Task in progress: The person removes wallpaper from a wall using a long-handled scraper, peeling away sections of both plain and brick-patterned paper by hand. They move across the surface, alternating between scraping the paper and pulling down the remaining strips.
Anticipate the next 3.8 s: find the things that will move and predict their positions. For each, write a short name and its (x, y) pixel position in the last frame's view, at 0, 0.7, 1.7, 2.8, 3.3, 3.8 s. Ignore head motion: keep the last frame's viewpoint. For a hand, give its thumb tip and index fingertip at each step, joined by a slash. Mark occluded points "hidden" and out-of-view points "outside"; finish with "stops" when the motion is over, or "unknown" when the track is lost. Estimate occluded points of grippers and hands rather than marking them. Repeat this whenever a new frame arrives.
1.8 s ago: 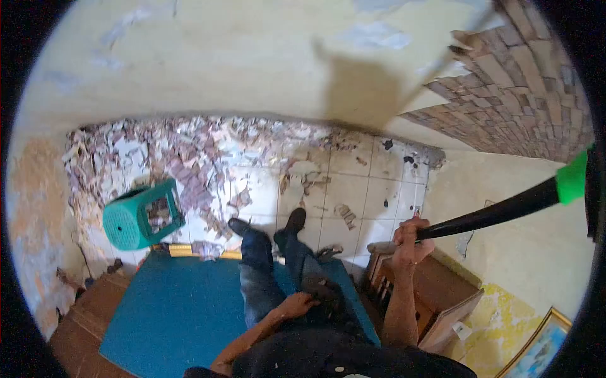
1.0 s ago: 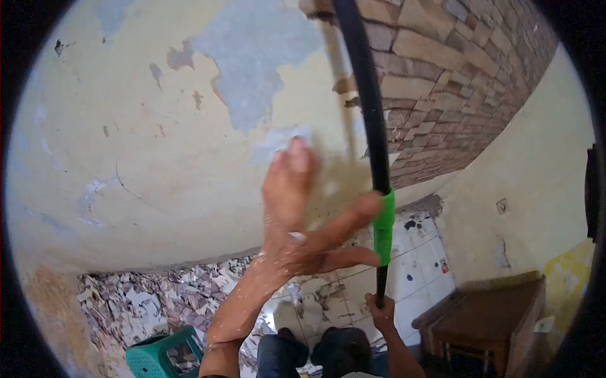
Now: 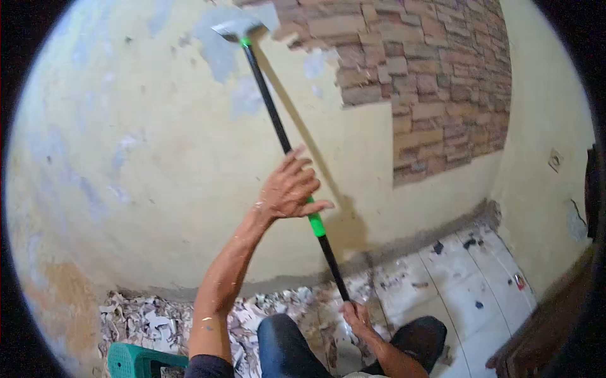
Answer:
long-handled black and green scraper: (305, 194) (314, 197) (314, 188) (281, 76) (307, 162) (269, 46)
left hand: (330, 206)/(306, 191) (335, 193)/(305, 182) (321, 168)/(308, 169) (284, 19)/(276, 34) (349, 258)/(328, 230) (309, 65)/(298, 69)
right hand: (343, 306)/(341, 313) (356, 311)/(352, 324) (357, 320)/(352, 332) (365, 300)/(371, 273) (364, 333)/(380, 306) (377, 277)/(388, 234)

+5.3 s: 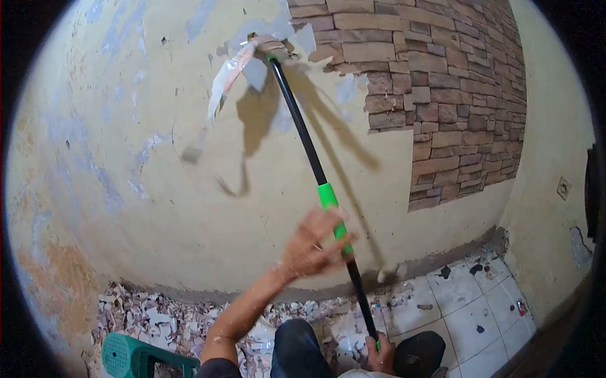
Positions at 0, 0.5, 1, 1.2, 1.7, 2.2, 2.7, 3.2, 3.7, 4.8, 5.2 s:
long-handled black and green scraper: (333, 213) (348, 224) (352, 223) (352, 222) (329, 230) (332, 217) (323, 161) (321, 150) (325, 131) (337, 138) (334, 120)
curled white-backed wallpaper strip: (227, 76) (196, 112) (219, 257) (219, 257) hidden hidden hidden hidden hidden hidden hidden
torn brick-patterned wallpaper strip: (271, 46) (296, 71) (303, 70) (302, 67) (213, 62) (182, 229) hidden hidden hidden hidden hidden
left hand: (345, 249)/(349, 232) (192, 109)/(198, 105) (209, 179)/(185, 193) (258, 85)/(244, 119) (197, 62)/(208, 64) (171, 209)/(155, 212) (328, 153)/(326, 128) (347, 123)/(320, 114) (344, 95)/(322, 94) (353, 104)/(334, 102) (350, 83)/(333, 82)
right hand: (367, 339)/(372, 332) (374, 341)/(378, 341) (374, 343)/(381, 340) (373, 344)/(379, 341) (373, 343)/(380, 342) (368, 344)/(375, 336) (373, 348)/(382, 328) (361, 360)/(370, 332) (360, 333)/(370, 304) (380, 330)/(391, 302) (379, 318)/(391, 293)

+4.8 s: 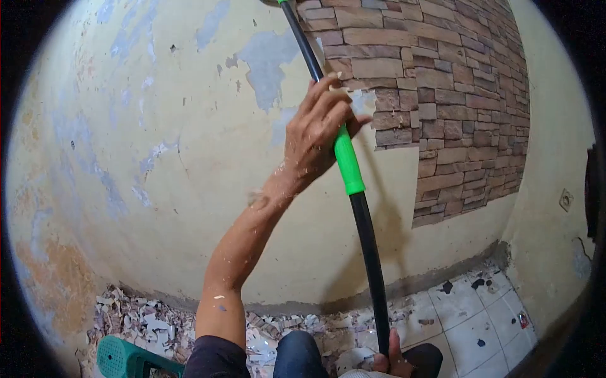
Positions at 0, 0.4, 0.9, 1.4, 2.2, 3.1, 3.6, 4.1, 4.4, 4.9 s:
long-handled black and green scraper: (346, 156) (344, 139) (348, 119) (340, 68) (357, 130) (352, 211) (349, 219) (356, 213) (354, 220) (373, 214)
left hand: (362, 122)/(344, 120) (360, 101)/(343, 100) (366, 84)/(348, 80) (348, 40)/(337, 35) (368, 103)/(356, 92) (370, 180)/(358, 185) (366, 190)/(351, 192) (374, 187)/(359, 189) (370, 193)/(358, 197) (391, 189)/(381, 191)
right hand: (382, 345)/(394, 319) (381, 334)/(395, 309) (378, 342)/(391, 317) (401, 278)/(412, 243) (386, 308)/(398, 285) (382, 358)/(391, 340) (380, 353)/(388, 337) (368, 361)/(372, 349) (386, 346)/(396, 330) (385, 350)/(390, 341)

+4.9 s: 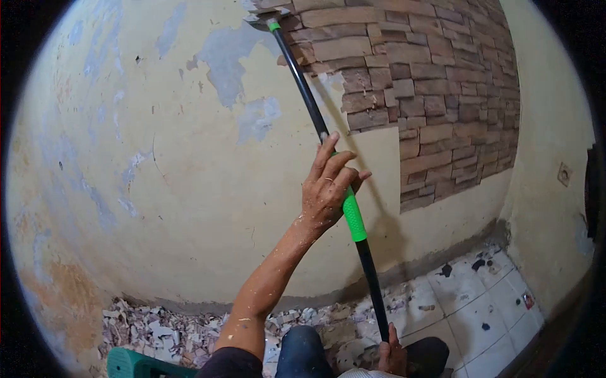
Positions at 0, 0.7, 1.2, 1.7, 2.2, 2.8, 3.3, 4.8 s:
long-handled black and green scraper: (350, 203) (355, 190) (361, 156) (367, 101) (381, 83) (347, 125) (364, 178) outside
left hand: (364, 175)/(351, 179) (374, 171)/(362, 174) (365, 129)/(360, 124) (365, 79)/(363, 70) (368, 53)/(364, 43) (335, 92)/(331, 77) (365, 148)/(354, 143) outside
right hand: (379, 344)/(384, 334) (386, 326)/(393, 309) (398, 300)/(399, 294) (416, 267)/(418, 270) (438, 248)/(436, 248) (413, 277)/(419, 280) (405, 313)/(411, 313) (414, 158)/(416, 180)

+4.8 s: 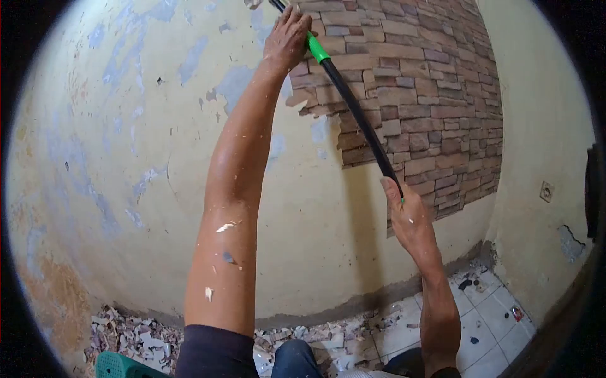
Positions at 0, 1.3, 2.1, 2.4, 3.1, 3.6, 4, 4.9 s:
long-handled black and green scraper: (317, 49) (365, 182) (323, 160) (319, 122) (327, 139) (327, 133) (310, 56) (355, 153)
left hand: (311, 34)/(311, 26) (366, 164)/(363, 152) (326, 124)/(318, 116) (323, 97)/(315, 83) (326, 103)/(321, 91) (322, 98)/(318, 90) (302, 39)/(301, 32) (354, 120)/(351, 110)
right hand: (392, 189)/(395, 206) (384, 307)/(388, 310) (368, 325)/(376, 298) (374, 305)/(382, 274) (377, 310)/(386, 281) (385, 305)/(395, 273) (392, 222)/(397, 183) (391, 326)/(402, 298)

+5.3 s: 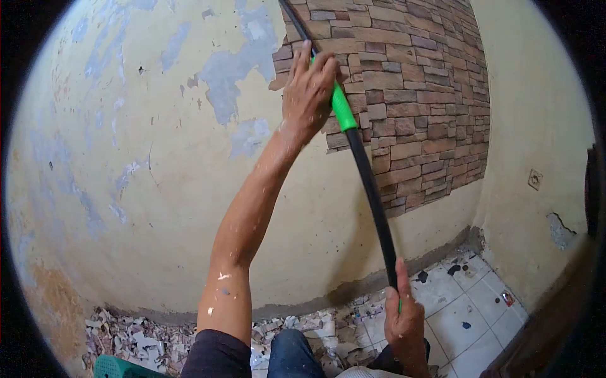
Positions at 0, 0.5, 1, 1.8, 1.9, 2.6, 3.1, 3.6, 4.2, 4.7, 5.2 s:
long-handled black and green scraper: (341, 106) (350, 102) (340, 85) (345, 76) (330, 27) (324, 24) (323, 5) (336, 107) (276, 12) outside (310, 27)
left hand: (340, 85)/(336, 75) (348, 74)/(342, 66) (339, 57)/(334, 49) (333, 45)/(331, 34) (321, 16)/(321, 7) (315, 11)/(318, 1) outside (324, 79)/(326, 62) outside (295, 83)/(266, 41) (243, 136)/(215, 105)
right hand: (392, 299)/(402, 268) (402, 288)/(414, 256) (394, 264)/(407, 231) (411, 248)/(415, 217) (409, 197)/(412, 168) (406, 193)/(411, 156) (405, 154)/(411, 117) (386, 270)/(392, 239) (371, 165)/(370, 127) (406, 159)/(403, 119) (409, 183)/(409, 146)

